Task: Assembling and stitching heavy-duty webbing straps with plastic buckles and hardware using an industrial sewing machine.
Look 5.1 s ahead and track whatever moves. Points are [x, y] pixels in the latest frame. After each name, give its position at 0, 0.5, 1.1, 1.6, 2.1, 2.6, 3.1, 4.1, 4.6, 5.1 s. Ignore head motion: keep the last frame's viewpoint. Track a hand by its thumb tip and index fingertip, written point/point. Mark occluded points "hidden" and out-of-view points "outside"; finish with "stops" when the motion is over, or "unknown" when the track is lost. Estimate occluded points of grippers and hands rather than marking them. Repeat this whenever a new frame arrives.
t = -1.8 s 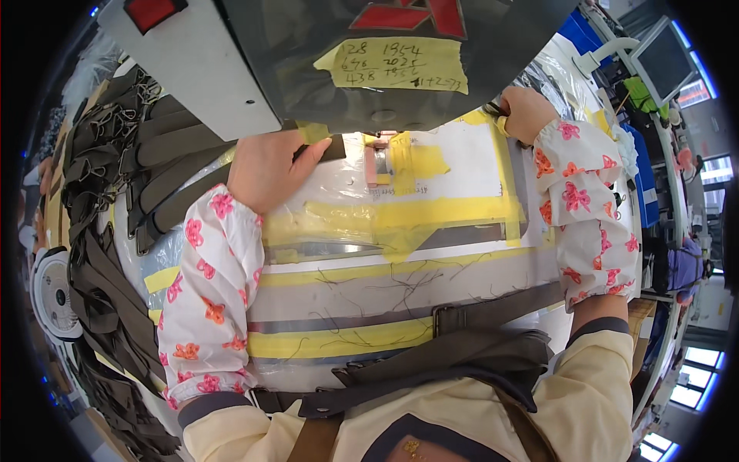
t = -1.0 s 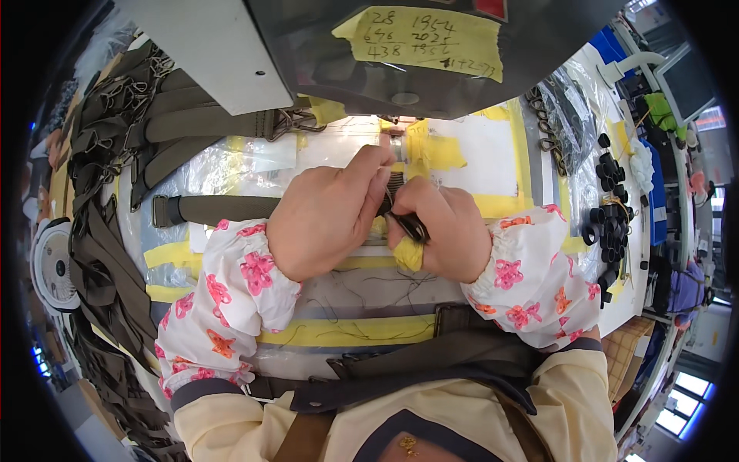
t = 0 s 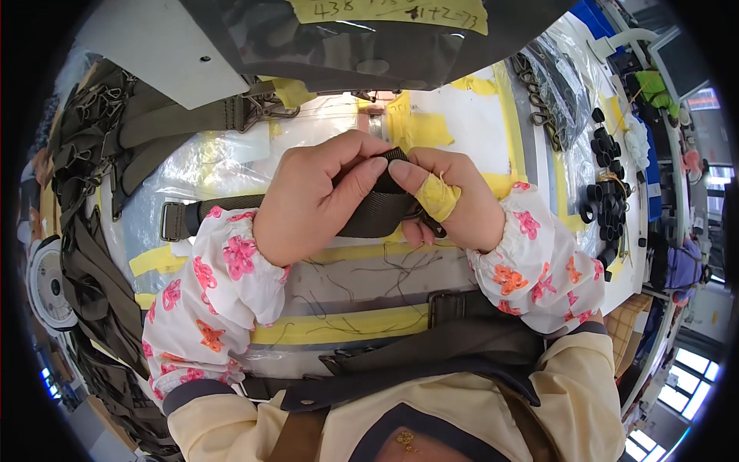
olive webbing strap with buckle: [256, 210] [263, 216] [245, 212] [301, 154] [289, 116] [267, 127] [254, 122] [232, 139] [222, 131] [217, 110]
metal snap hook: [430, 222] [427, 217] [430, 208] [433, 202] [422, 121] [389, 121] hidden hidden hidden hidden
left hand: [379, 166]/[380, 157] [374, 188]/[390, 152] [409, 204]/[414, 188] [342, 167]/[353, 140] [347, 149]/[374, 129] [357, 163]/[368, 141] [345, 169]/[363, 144] [330, 141]/[357, 127] [327, 127]/[349, 118] [308, 107]/[326, 100]
right hand: [396, 164]/[395, 197] [404, 150]/[395, 183] [408, 137]/[395, 151] [403, 117]/[377, 134] [393, 135]/[405, 104] [401, 135]/[387, 104] [400, 153]/[384, 130] [412, 148]/[390, 130] [404, 133]/[391, 123] [415, 124]/[387, 101]

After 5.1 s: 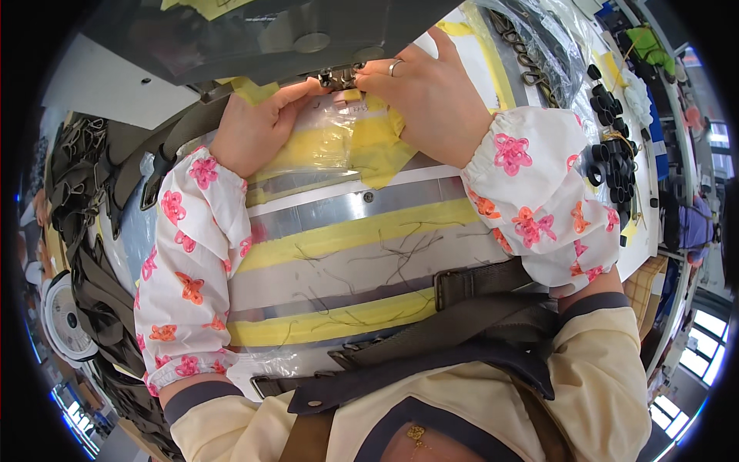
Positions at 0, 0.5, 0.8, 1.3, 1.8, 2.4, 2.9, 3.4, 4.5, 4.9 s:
olive webbing strap with buckle: [202, 118] [209, 131] [209, 145] [206, 146] [197, 129] [256, 123] [191, 171] [181, 187] [181, 187] [169, 205]
metal snap hook: hidden hidden [364, 87] [365, 82] [370, 87] [375, 93] [328, 107] [279, 126] [279, 126] [292, 115]
bundle of olive straps with hooks: [133, 141] [133, 141] [133, 141] [133, 141] [133, 141] [133, 141] [133, 141] [169, 142] [62, 189] [60, 193]
thread snips on a cord: hidden hidden hidden hidden hidden hidden hidden [647, 141] [212, 182] [196, 145]
left hand: [289, 100]/[306, 90] [305, 119]/[327, 99] [316, 136]/[323, 130] [313, 126]/[327, 118] [305, 101]/[329, 87] [164, 207]/[158, 172] [117, 242]/[102, 191] [130, 183]/[139, 121] [66, 225]/[53, 214] [63, 229]/[51, 219]
right hand: [402, 101]/[369, 82] [398, 125]/[369, 101] [407, 140]/[369, 112] [410, 126]/[371, 106] [396, 109]/[368, 89] [393, 113]/[381, 100] [287, 169]/[277, 159] [640, 144]/[642, 139] [267, 213]/[231, 163] [231, 156]/[215, 132]

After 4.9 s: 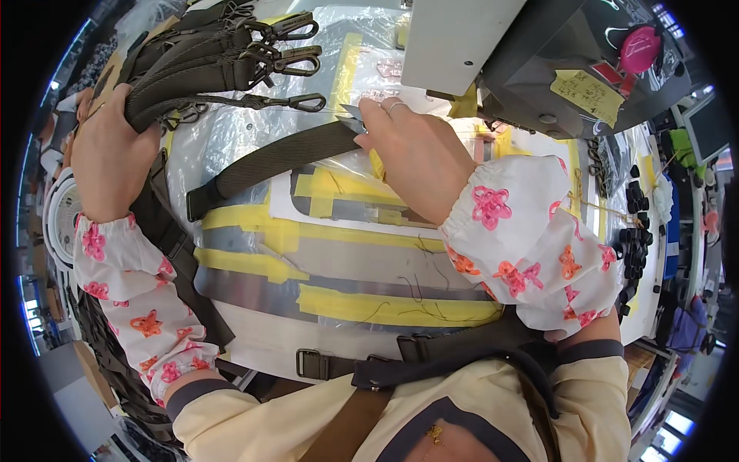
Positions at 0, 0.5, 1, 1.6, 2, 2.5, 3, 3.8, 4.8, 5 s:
olive webbing strap with buckle: [277, 157] [286, 162] [276, 166] [341, 72] [311, 74] [319, 78] stops
bundle of olive straps with hooks: [202, 67] [132, 74] [164, 76] [303, 35] stops
thread snips on a cord: [353, 118] [363, 122] [353, 136] [697, 309] [646, 306] [654, 272] stops
olive webbing strap with buckle: [468, 342] [468, 342] [468, 342] [468, 342] [468, 342] [468, 342] [468, 342] [520, 253] [405, 196] [399, 204]
black keeper loop: hidden hidden hidden hidden hidden hidden hidden hidden [631, 280] [628, 246]
left hand: [144, 117]/[134, 98] [89, 91]/[85, 75] [134, 99]/[137, 60] [279, 70]/[301, 49] [256, 85]/[283, 54] [345, 280]/[368, 261] [431, 304]/[447, 291] [390, 245]/[415, 206] [474, 223]/[488, 202] [471, 236]/[488, 215]
right hand: [377, 143]/[373, 116] [374, 140]/[376, 119] [375, 164]/[372, 127] [694, 296]/[701, 294] [632, 297]/[639, 294] [626, 236]/[635, 232] [631, 220]/[637, 213] [583, 263]/[590, 247] [625, 276]/[635, 273] [618, 255]/[630, 235]

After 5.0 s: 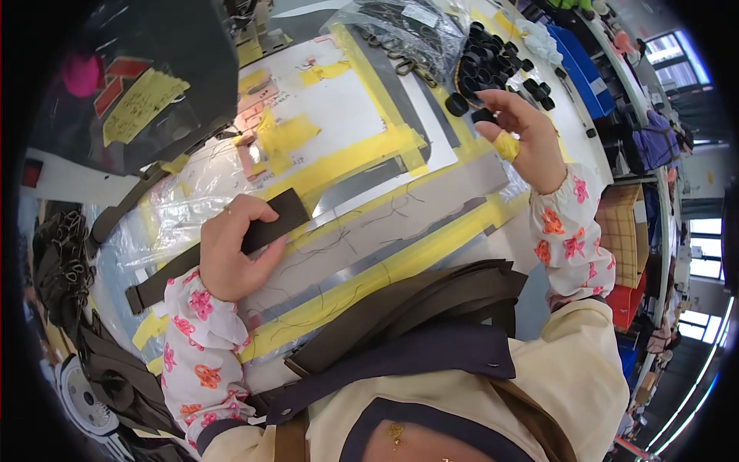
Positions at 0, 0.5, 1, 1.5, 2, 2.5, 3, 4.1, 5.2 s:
olive webbing strap with buckle: [191, 263] [177, 271] [173, 260] [167, 256] [178, 270] [222, 204] [165, 222] [167, 247] [173, 250]
black keeper loop: [484, 117] [281, 192] [284, 181] [292, 198] [310, 222] [204, 237] [123, 251] [127, 260] [149, 252]
left hand: [275, 236]/[266, 215] [284, 220]/[272, 200] [287, 242]/[252, 217] [260, 232]/[252, 221] [299, 230]/[291, 211] [151, 266]/[143, 252] [248, 211]/[259, 169] [255, 186]/[252, 172] [269, 209]/[267, 180]
right hand: [476, 134]/[479, 105] [298, 206]/[274, 184] [290, 194]/[275, 173] [299, 200]/[278, 182] [307, 204]/[305, 193] [317, 187]/[309, 177] [348, 132]/[341, 119] [276, 211]/[276, 201] [271, 170]/[284, 199]

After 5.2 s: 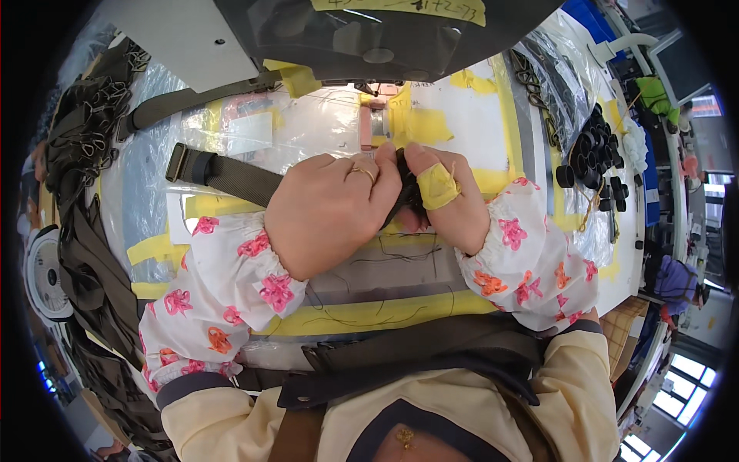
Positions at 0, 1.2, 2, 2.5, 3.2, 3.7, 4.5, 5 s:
olive webbing strap with buckle: [260, 187] [316, 128] [309, 109] [286, 107] [241, 126] [251, 122] [239, 102] [230, 103]
black keeper loop: [201, 167] [210, 146] [216, 142] [195, 141] [183, 140] [183, 133] [184, 116] hidden
metal snap hook: [420, 214] [434, 197] [428, 120] hidden hidden [391, 102] hidden hidden
left hand: [369, 187]/[385, 157] [348, 160]/[361, 140] [355, 154]/[369, 126] [351, 150]/[362, 133] [335, 142]/[367, 126] [339, 136]/[362, 121] [325, 114]/[357, 102] [321, 113]/[347, 100]
right hand: [397, 149]/[391, 186] [401, 124]/[375, 150] [402, 134]/[397, 96] [403, 141]/[388, 122] [410, 147]/[390, 127] [418, 148]/[391, 127] [412, 121]/[397, 107] [411, 124]/[394, 102]

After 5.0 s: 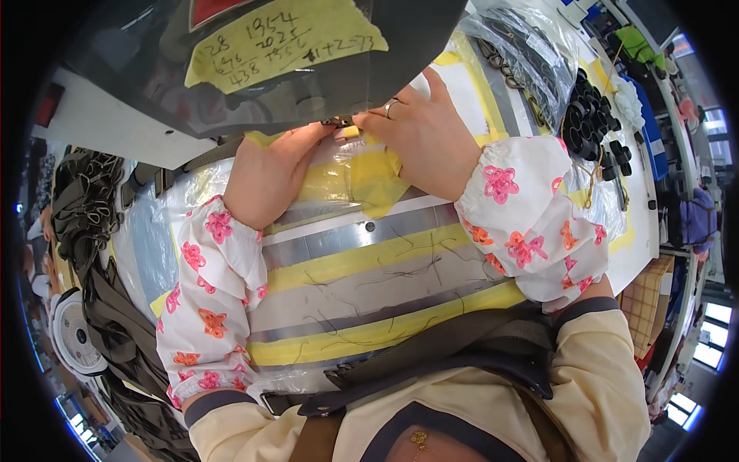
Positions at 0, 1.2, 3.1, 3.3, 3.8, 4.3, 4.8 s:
olive webbing strap with buckle: [214, 155] [220, 158] hidden [190, 192] stops
olive webbing strap with buckle: hidden hidden [394, 362] [402, 369] [387, 361] [298, 262] [258, 230]
left hand: [302, 146]/[324, 127] [315, 154]/[334, 139] [334, 373]/[335, 349] [365, 385]/[362, 367] [357, 387]/[364, 365] [154, 277]/[158, 250] [347, 245]/[339, 218]
right hand: [391, 137]/[370, 120] [400, 147]/[371, 134] [447, 349]/[432, 319] [439, 368]/[429, 344] [426, 360]/[413, 336] [428, 258]/[408, 237] [548, 150]/[565, 141]

